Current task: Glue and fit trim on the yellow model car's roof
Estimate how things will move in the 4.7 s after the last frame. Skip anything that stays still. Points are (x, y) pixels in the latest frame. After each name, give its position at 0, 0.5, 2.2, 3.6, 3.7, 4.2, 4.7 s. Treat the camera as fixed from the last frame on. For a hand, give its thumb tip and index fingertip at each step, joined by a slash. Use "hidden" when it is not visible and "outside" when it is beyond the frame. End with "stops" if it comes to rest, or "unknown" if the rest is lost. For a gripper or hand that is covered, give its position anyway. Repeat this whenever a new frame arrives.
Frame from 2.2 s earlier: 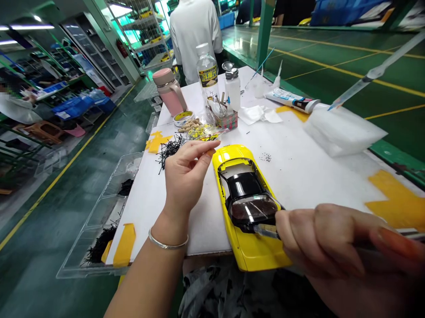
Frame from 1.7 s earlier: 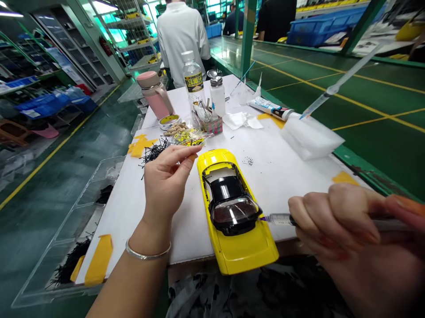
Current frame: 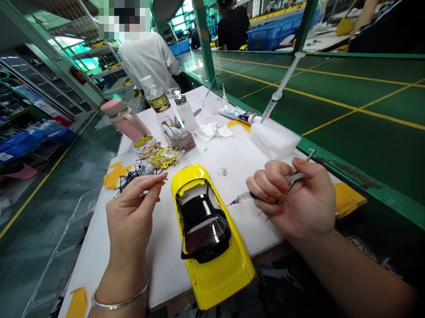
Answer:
clear glue syringe with purple tip: (276, 185) (285, 178) (304, 107) stops
metal tweezers: (292, 183) (302, 177) outside (250, 250) (254, 246) (256, 268) (310, 192)
thin black trim strip: hidden hidden outside (210, 244) (211, 241) (212, 248) hidden
left hand: (162, 183)/(164, 175) (160, 184)/(161, 176) outside (196, 251)/(169, 209) (196, 253)/(172, 207) (198, 250)/(170, 208) (165, 238)/(152, 215)
right hand: (291, 161)/(293, 192) (317, 140)/(314, 172) outside (229, 243)/(226, 249) (233, 237)/(228, 242) (238, 249)/(224, 246) (280, 185)/(263, 191)

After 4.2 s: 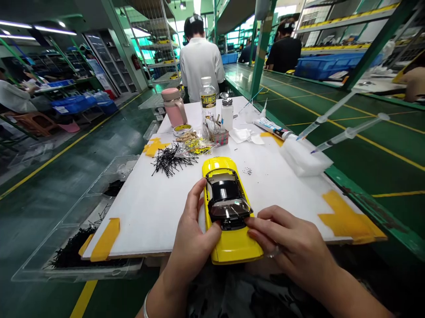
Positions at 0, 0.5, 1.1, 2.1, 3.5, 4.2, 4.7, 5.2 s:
metal tweezers: (269, 246) (335, 201) (298, 156) (267, 159) (259, 180) (257, 180) (275, 203) (260, 217)
left hand: (219, 219)/(204, 181) (202, 197)/(192, 179) (216, 210)/(204, 189) (203, 218)/(202, 197) (210, 214)/(201, 197) (209, 216)/(202, 199) (208, 217)/(204, 202) (209, 217)/(203, 202)
right hand: (256, 228)/(244, 223) (308, 188)/(287, 193) (269, 165)/(271, 163) (250, 164)/(250, 166) (252, 192)/(250, 196) (248, 193)/(248, 195) (272, 201)/(254, 193) (267, 214)/(249, 195)

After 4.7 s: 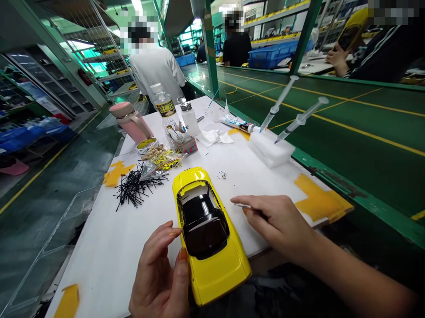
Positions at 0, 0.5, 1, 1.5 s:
metal tweezers: (251, 208) (240, 228) (235, 202) (243, 224)
right hand: (248, 208)/(230, 202) (246, 222)/(225, 206) (227, 201)/(214, 201) (245, 222)/(224, 205)

